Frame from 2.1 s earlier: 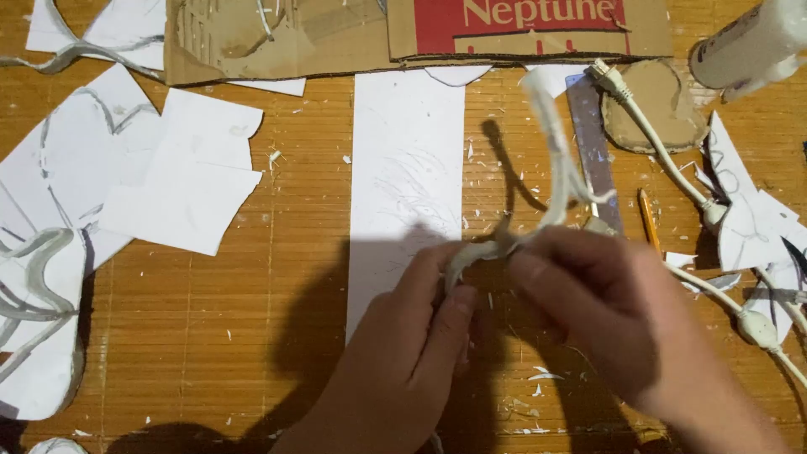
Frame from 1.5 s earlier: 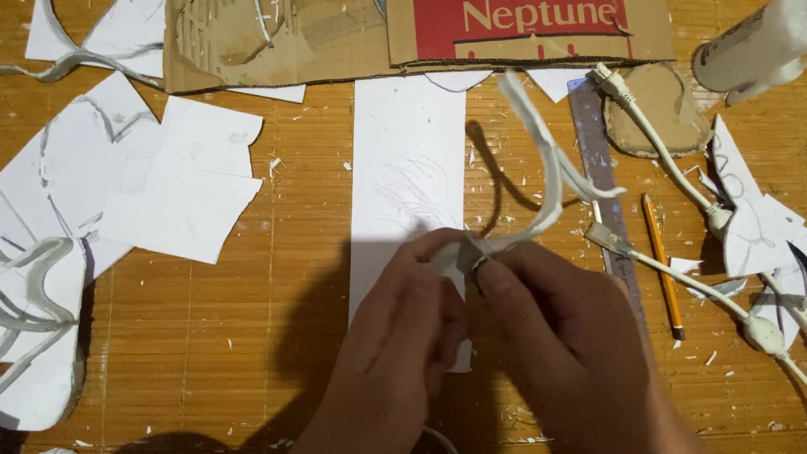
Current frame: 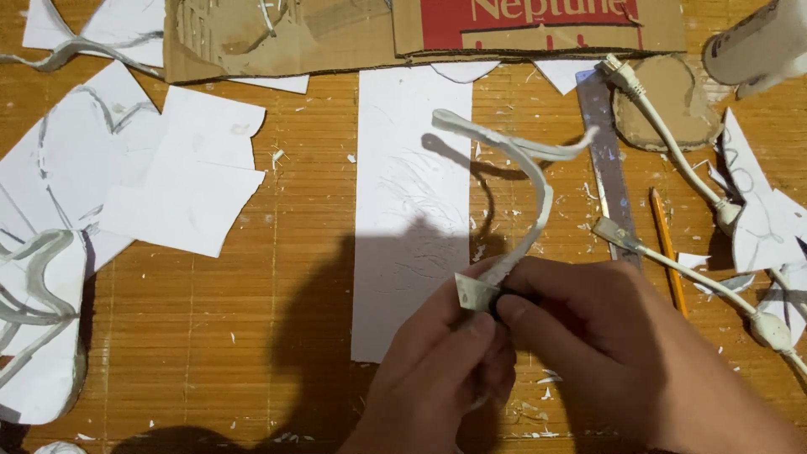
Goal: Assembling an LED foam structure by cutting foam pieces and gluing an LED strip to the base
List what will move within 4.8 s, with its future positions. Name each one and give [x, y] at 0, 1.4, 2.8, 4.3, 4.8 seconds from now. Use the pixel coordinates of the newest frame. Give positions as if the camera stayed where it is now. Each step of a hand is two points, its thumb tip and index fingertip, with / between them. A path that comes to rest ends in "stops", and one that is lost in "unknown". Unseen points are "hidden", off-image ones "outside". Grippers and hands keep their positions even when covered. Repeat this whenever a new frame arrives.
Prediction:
curved white foam piece with LED strip: [535, 230] [524, 219] [519, 217] [510, 218] [518, 225]
orange and black utility knife: [494, 300] [481, 275] [485, 277] [482, 272] [468, 306]
left hand: [487, 314]/[511, 260] [468, 287]/[499, 263] [458, 289]/[473, 263] [457, 281]/[465, 265] [445, 301]/[482, 247]
right hand: [498, 309]/[503, 358] [486, 291]/[506, 345] [490, 288]/[489, 326] [491, 286]/[504, 327] [470, 319]/[473, 349]

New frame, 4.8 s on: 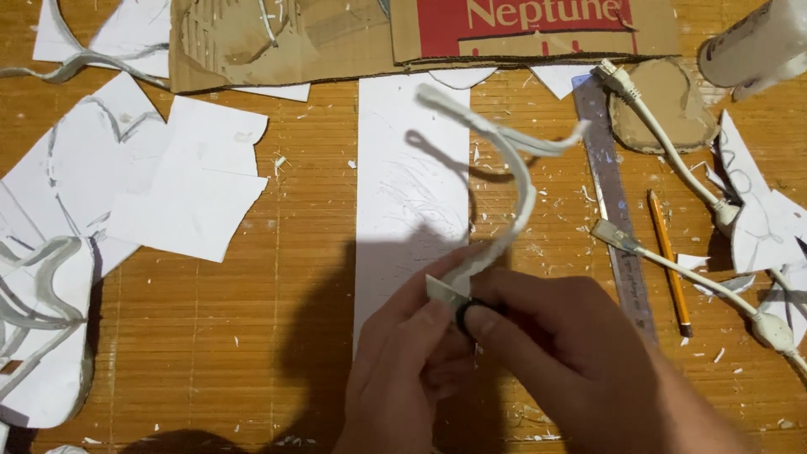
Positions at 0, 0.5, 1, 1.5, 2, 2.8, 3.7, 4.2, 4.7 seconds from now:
curved white foam piece with LED strip: [516, 228] [524, 217] [531, 211] [535, 212] [524, 205] [532, 206] [533, 204] [532, 208] [532, 215]
orange and black utility knife: [468, 309] [478, 289] [475, 285] [476, 289] [475, 285] [476, 285] [478, 279] [478, 276] [482, 268]
left hand: [445, 304]/[482, 251] [453, 291]/[489, 240] [448, 288]/[483, 237] [454, 293]/[490, 240] [458, 291]/[485, 233] [458, 289]/[492, 240] [453, 288]/[489, 230] [450, 281]/[485, 242] [452, 273]/[471, 253]
right hand: [469, 322]/[473, 351] [485, 303]/[469, 332] [482, 299]/[469, 329] [481, 303]/[477, 347] [484, 304]/[476, 334] [486, 303]/[468, 339] [487, 300]/[479, 333] [486, 297]/[490, 339] [490, 288]/[488, 323]

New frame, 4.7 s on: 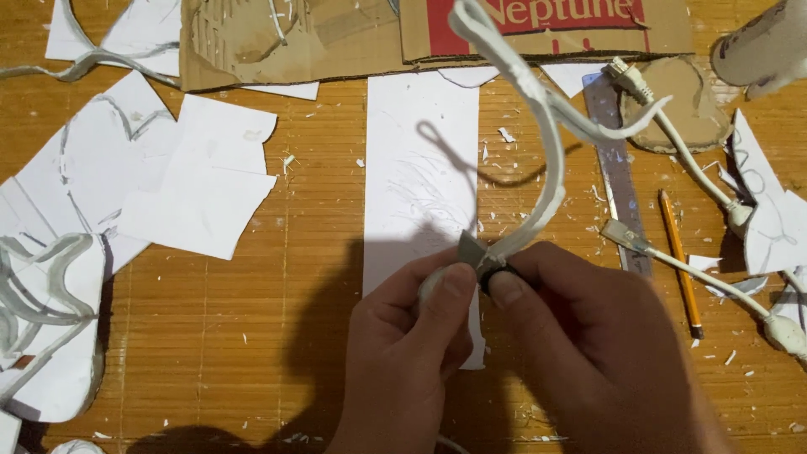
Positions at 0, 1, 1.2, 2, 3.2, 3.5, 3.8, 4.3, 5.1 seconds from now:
curved white foam piece with LED strip: [542, 214] [501, 189] [522, 178] [533, 182] [550, 189] [547, 187] [542, 184] [512, 194] [532, 201]
orange and black utility knife: [492, 267] [544, 221] [515, 263] [513, 277] [509, 271] [509, 267] [504, 259] [501, 288] [515, 285]
left hand: [462, 273]/[480, 252] [475, 248]/[492, 304] [484, 266]/[520, 249] [498, 288]/[534, 267] [495, 292]/[513, 281] [491, 285]/[508, 272] [488, 283]/[501, 252] [462, 288]/[482, 241] [487, 302]/[514, 241]
right hand: [500, 288]/[496, 323] [556, 246]/[519, 245] [503, 279]/[505, 313] [509, 296]/[522, 332] [511, 290]/[541, 338] [510, 285]/[527, 324] [505, 279]/[490, 311] [491, 296]/[510, 339] [510, 305]/[533, 338]

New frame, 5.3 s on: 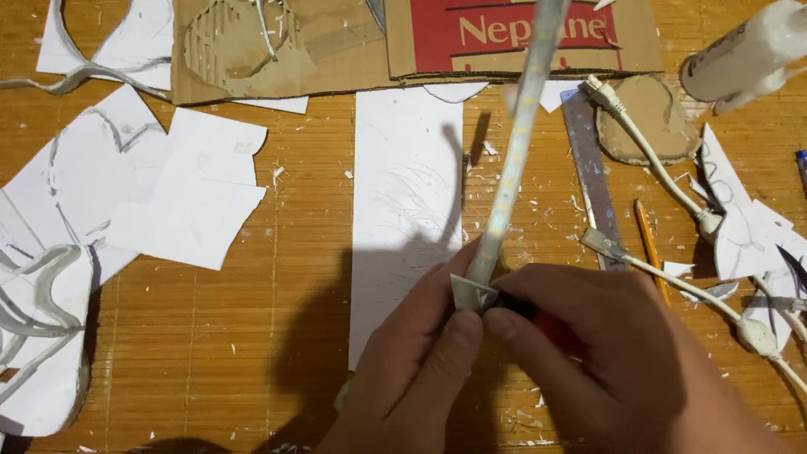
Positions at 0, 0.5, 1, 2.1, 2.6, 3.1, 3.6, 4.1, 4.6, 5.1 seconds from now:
curved white foam piece with LED strip: [499, 219] [484, 218] [507, 225] [533, 220] [537, 232] [512, 229] [512, 228] [521, 227] [539, 235] [507, 233]
orange and black utility knife: [504, 300] [494, 296] [496, 298] [489, 259] [516, 291] [514, 294] [507, 292] [510, 292] [552, 358] [503, 288]
left hand: [473, 313]/[487, 241] [462, 302]/[477, 226] [464, 304]/[477, 231] [460, 293]/[465, 239] [475, 307]/[488, 316] [471, 298]/[491, 281] [471, 294]/[510, 278] [464, 288]/[500, 253] [476, 312]/[521, 270] [461, 298]/[497, 291]
right hand: [483, 316]/[526, 353] [484, 314]/[520, 348] [477, 313]/[513, 352] [500, 280]/[484, 301] [496, 303]/[526, 352] [490, 307]/[508, 348] [484, 300]/[515, 351] [481, 299]/[500, 330] [497, 293]/[513, 351] [481, 291]/[512, 351]

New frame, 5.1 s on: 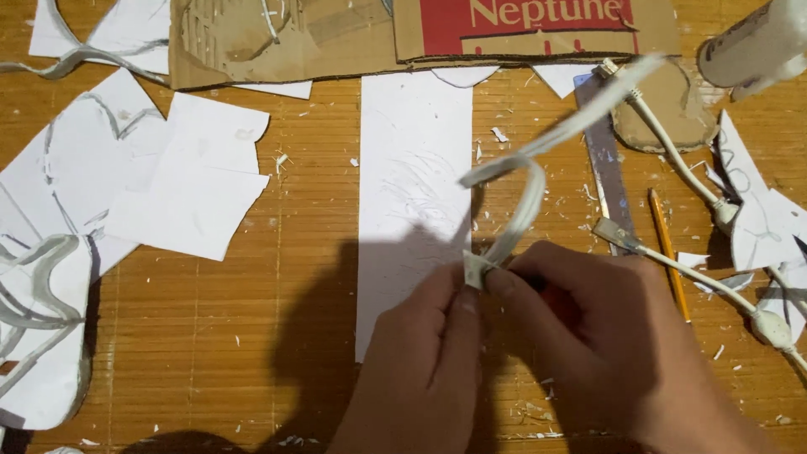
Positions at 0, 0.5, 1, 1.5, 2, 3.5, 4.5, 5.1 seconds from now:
curved white foam piece with LED strip: [520, 222] [540, 223] [543, 223] [550, 220] [549, 218] [566, 219] [563, 223] [575, 219]
left hand: [472, 290]/[508, 283] [482, 295]/[504, 321] [486, 300]/[509, 240] [478, 294]/[509, 247] [484, 294]/[503, 249] [496, 303]/[513, 255] [493, 299]/[498, 267] [493, 303]/[516, 263]
right hand: [492, 283]/[524, 344] [499, 282]/[512, 329] [498, 288]/[520, 339] [502, 292]/[504, 321] [502, 293]/[506, 321] [513, 303]/[490, 299] [518, 302]/[501, 306] [515, 301]/[499, 313]

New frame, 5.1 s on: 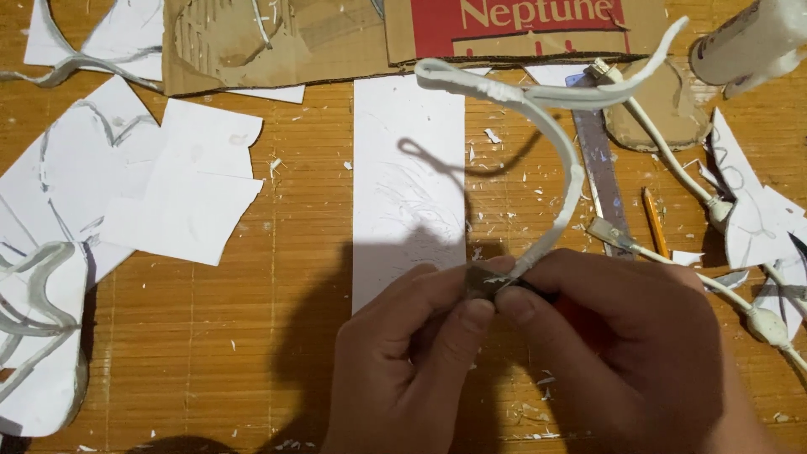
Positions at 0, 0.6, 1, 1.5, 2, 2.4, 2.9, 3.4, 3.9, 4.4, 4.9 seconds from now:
curved white foam piece with LED strip: [564, 218] [552, 222] [533, 228] [524, 237] [535, 232] [529, 231] [526, 233] [528, 236] [525, 240] stops
orange and black utility knife: [509, 284] [519, 279] [516, 277] [521, 294] [521, 296] [516, 294] [514, 292] [515, 297] stops
left hand: [483, 303]/[507, 263] [485, 303]/[483, 292] [487, 295]/[478, 304] [484, 318]/[501, 269] [490, 316]/[514, 244] [484, 312]/[508, 244] [490, 312]/[510, 250] [489, 318]/[509, 246] [494, 320]/[508, 246] [500, 319]/[499, 259] [503, 320]/[501, 263]
right hand: [507, 301]/[492, 312] [514, 298]/[517, 326] [514, 296]/[516, 323] [504, 309]/[494, 326] [507, 310]/[482, 302] [504, 304]/[493, 305] [509, 300]/[484, 305] [507, 308]/[477, 303] [506, 312]/[480, 304] [510, 314]/[489, 325] [508, 317]/[482, 320]

